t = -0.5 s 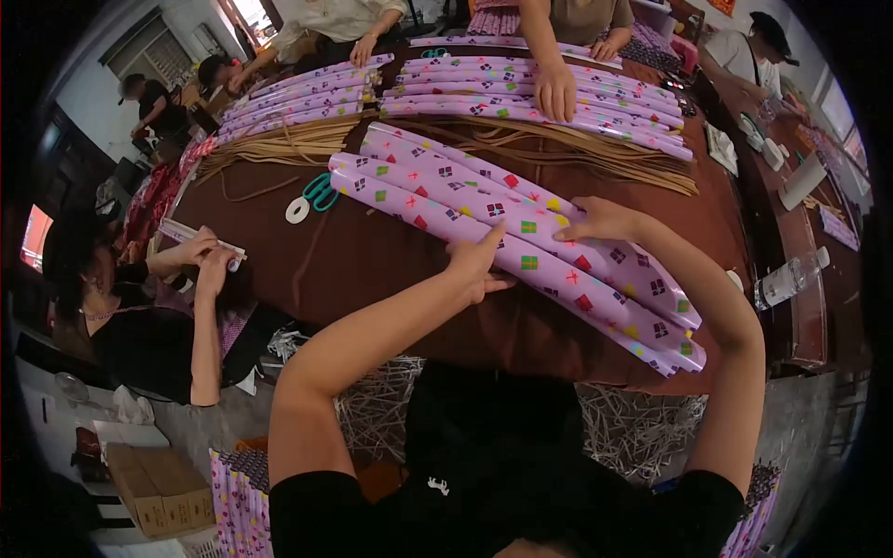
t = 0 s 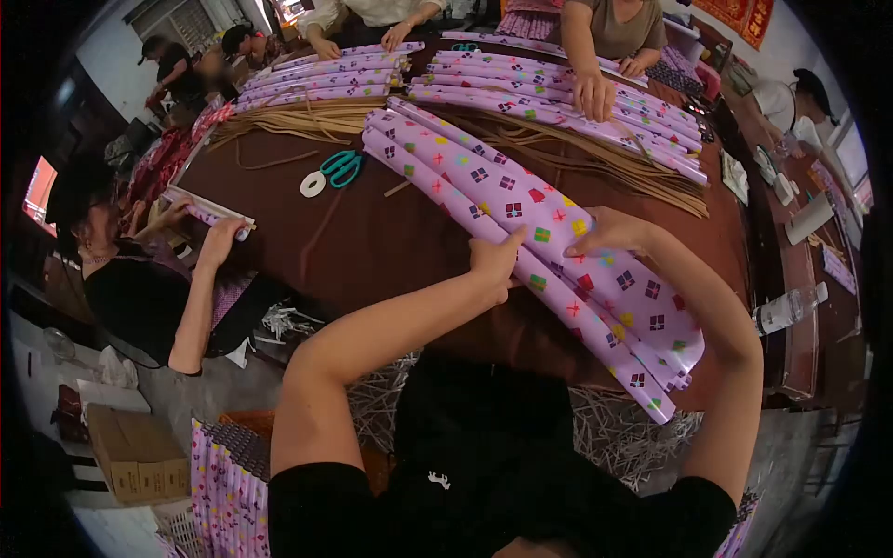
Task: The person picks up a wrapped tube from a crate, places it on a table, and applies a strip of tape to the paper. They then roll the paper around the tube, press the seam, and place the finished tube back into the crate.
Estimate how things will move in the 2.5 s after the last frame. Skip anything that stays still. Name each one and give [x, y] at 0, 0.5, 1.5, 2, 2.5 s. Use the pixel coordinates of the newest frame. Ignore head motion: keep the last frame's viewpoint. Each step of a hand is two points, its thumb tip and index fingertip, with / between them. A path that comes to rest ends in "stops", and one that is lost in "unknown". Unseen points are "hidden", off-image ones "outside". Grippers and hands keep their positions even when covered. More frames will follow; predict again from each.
bundle of purple patterned wrapping paper rolls: [541, 234] [544, 235] [570, 159] [586, 217] [591, 197]
left hand: [528, 227]/[507, 231] [529, 225]/[522, 230] [569, 136]/[561, 131] [569, 206]/[563, 204] [596, 169]/[579, 174]
right hand: [569, 256]/[562, 229] [566, 258]/[553, 228] [543, 198]/[582, 178] [538, 205]/[556, 227] [546, 195]/[531, 206]

